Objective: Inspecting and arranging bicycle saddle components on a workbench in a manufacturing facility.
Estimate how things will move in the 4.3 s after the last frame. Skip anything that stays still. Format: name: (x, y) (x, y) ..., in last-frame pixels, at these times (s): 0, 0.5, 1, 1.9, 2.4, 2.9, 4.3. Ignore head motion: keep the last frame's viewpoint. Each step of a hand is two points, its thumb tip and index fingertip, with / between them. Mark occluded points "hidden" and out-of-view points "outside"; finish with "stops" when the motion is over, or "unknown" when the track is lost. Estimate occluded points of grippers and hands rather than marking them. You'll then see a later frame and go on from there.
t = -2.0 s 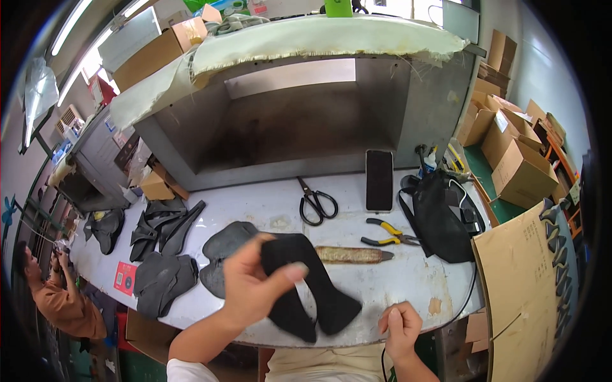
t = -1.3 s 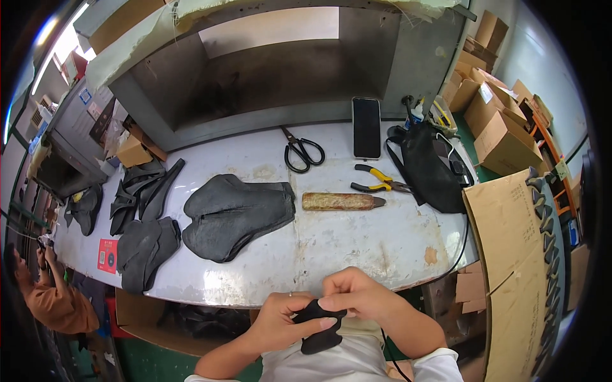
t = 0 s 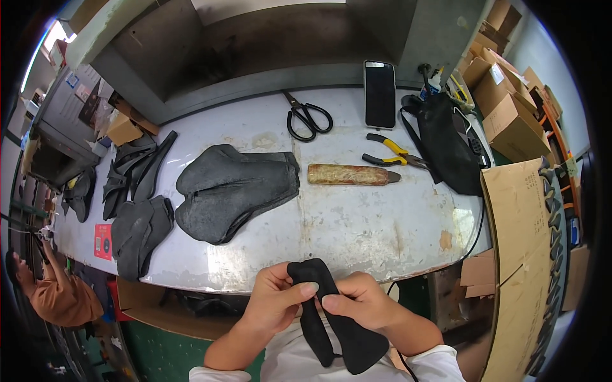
black fabric-wrapped saddle: (333, 317) (314, 311) (300, 307) (329, 294) (321, 303) (319, 312) (317, 252)
left hand: (311, 287)/(314, 273) (298, 274)/(299, 262) (272, 268)/(274, 258) (315, 286)/(312, 294) (321, 292)/(312, 303) (328, 306)/(327, 309) (325, 297)/(329, 318)
right hand: (323, 304)/(322, 311) (319, 328)/(327, 331) (329, 334)/(342, 333) (331, 305)/(332, 293) (342, 280)/(334, 276) (336, 274)/(332, 263) (347, 270)/(334, 245)

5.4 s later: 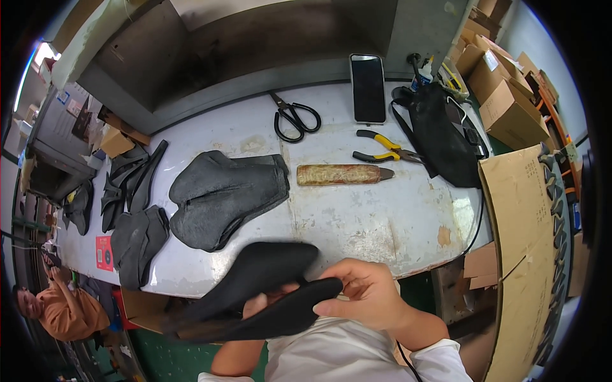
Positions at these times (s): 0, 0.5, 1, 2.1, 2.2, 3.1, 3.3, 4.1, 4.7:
black fabric-wrapped saddle: (260, 296) (271, 319) (275, 314) (285, 301) (288, 302) (340, 287) (344, 286) (322, 306) (326, 308)
left hand: (265, 302)/(292, 288) (309, 332)/(307, 304) (315, 304)/(313, 292) (293, 270)/(300, 261) (297, 274)/(302, 260) (320, 293)/(308, 293) (323, 299)/(305, 291) (304, 291)/(306, 297) (305, 289)/(311, 305)
right hand: (321, 308)/(320, 280) (328, 298)/(341, 302) (337, 280)/(337, 291) (342, 273)/(340, 297) (345, 277)/(349, 297) (325, 313)/(333, 272) (329, 309)/(337, 272) (328, 310)/(322, 276) (336, 299)/(341, 246)

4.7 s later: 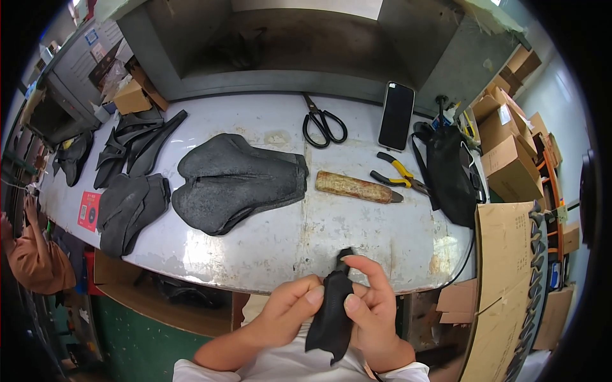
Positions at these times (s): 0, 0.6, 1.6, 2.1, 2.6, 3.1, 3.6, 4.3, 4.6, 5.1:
black fabric-wrapped saddle: (333, 310) (338, 296) (350, 297) (353, 268) (221, 264) hidden hidden hidden hidden hidden
large flat cardboard sheet: (503, 291) (503, 291) (503, 291) (503, 291) (503, 291) (503, 291) (503, 291) (521, 287) (536, 272) (523, 298)
left hand: (318, 288)/(317, 305) (318, 285)/(314, 301) (304, 283)/(318, 292) (288, 280)/(313, 310) (272, 269)/(291, 288) (294, 297)/(289, 307) (316, 270)/(309, 269) (316, 267)/(308, 266) (315, 269)/(311, 266) (317, 275)/(312, 272)
right hand: (347, 302)/(355, 254) (350, 290)/(375, 243) (396, 255)/(369, 240) (432, 279)/(367, 255) (303, 335)/(292, 310) (415, 268)/(413, 259) (526, 263)/(527, 261) (520, 255)/(527, 257) (479, 270)/(500, 249) (467, 313)/(487, 289)

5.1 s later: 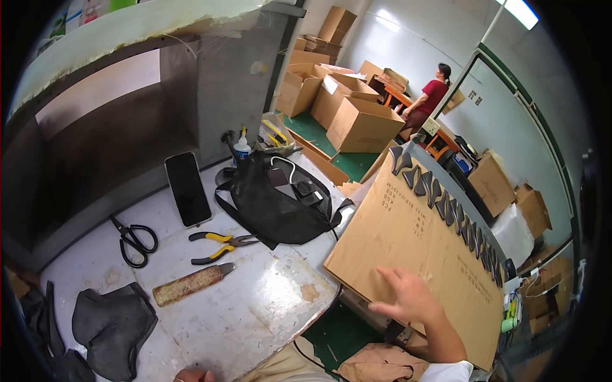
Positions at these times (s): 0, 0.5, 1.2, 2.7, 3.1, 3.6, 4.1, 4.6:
black split saddle pad: (401, 160) (402, 161) (403, 129) (192, 367) stops
black saddle-shaped fabric sheet: (113, 328) (113, 328) (113, 328) (108, 324) (110, 323) (111, 322) hidden outside
large flat cardboard sheet: (426, 258) (406, 251) stops
left hand: (209, 374)/(204, 373) (206, 372)/(202, 372) (207, 366)/(203, 367) (139, 332)/(134, 329) (142, 334)/(139, 332) (122, 324)/(121, 322) unknown
right hand: (382, 297)/(385, 264) (399, 167)/(398, 169) (386, 156)/(383, 164) (177, 331)/(162, 325) (171, 328)/(156, 321) (168, 326)/(148, 319) (166, 326)/(151, 321) outside

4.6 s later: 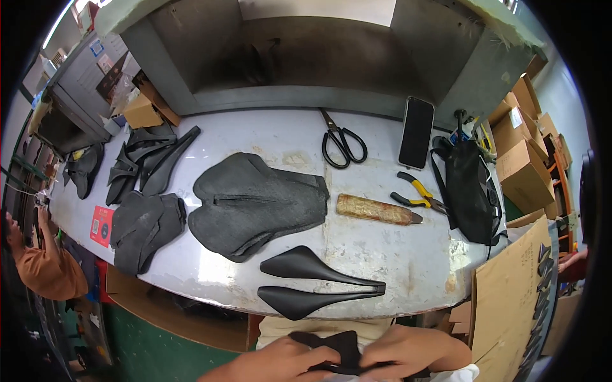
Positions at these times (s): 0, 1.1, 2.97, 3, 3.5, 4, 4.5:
black split saddle pad: (316, 284) (327, 296) (384, 333) (387, 334) (420, 335) (436, 336) (453, 312)
black saddle-shaped fabric sheet: (333, 350) (329, 278) (326, 326) (326, 322) (384, 370) (403, 378) (421, 366)
left hand: (327, 363)/(331, 356) (296, 313)/(290, 261) (333, 352)/(337, 349) (320, 336)/(316, 329) (327, 334)/(331, 330) (344, 341)/(349, 337) (348, 340)/(354, 335)
right hand: (371, 378)/(377, 365) (388, 297)/(396, 302) (423, 334)/(421, 324) (427, 337)/(424, 327) (390, 319)/(392, 298) (402, 348)/(397, 333) (362, 354)/(374, 344)

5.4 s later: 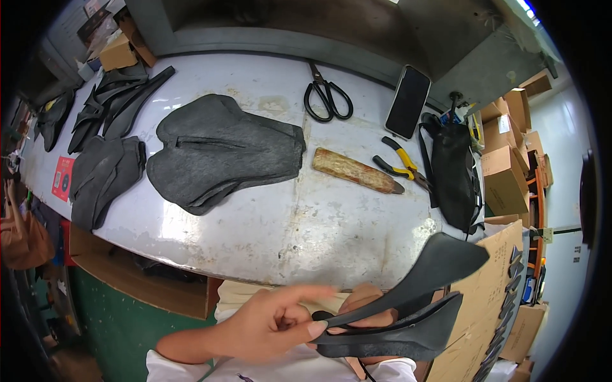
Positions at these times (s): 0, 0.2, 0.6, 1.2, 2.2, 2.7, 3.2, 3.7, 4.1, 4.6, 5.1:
black split saddle pad: (406, 301) (402, 294) (401, 300) (401, 300) (358, 290) (363, 290) (360, 307) (342, 327) (327, 339) (330, 353) (354, 320)
black saddle-shaped fabric sheet: (387, 343) (398, 324) (396, 338) (391, 343) (370, 335) (380, 330) (380, 354) (350, 367) (326, 370) (321, 371) (360, 343)
left hand: (319, 326)/(332, 315) (318, 334)/(339, 303) (309, 324)/(328, 301) (308, 327)/(328, 308) (336, 278)/(321, 223) (339, 282)/(327, 233) (325, 295)/(320, 239) (317, 317)/(331, 270) (322, 335)/(345, 282) (325, 341)/(347, 319) (328, 329)/(354, 292)
right hand: (342, 340)/(350, 322) (332, 323)/(330, 308) (351, 321)/(338, 302) (364, 317)/(344, 300) (327, 319)/(310, 300) (296, 282)/(303, 265) (363, 315)/(359, 287) (355, 316)/(369, 306) (328, 338)/(339, 331) (335, 357)/(349, 336) (342, 340)/(386, 270)

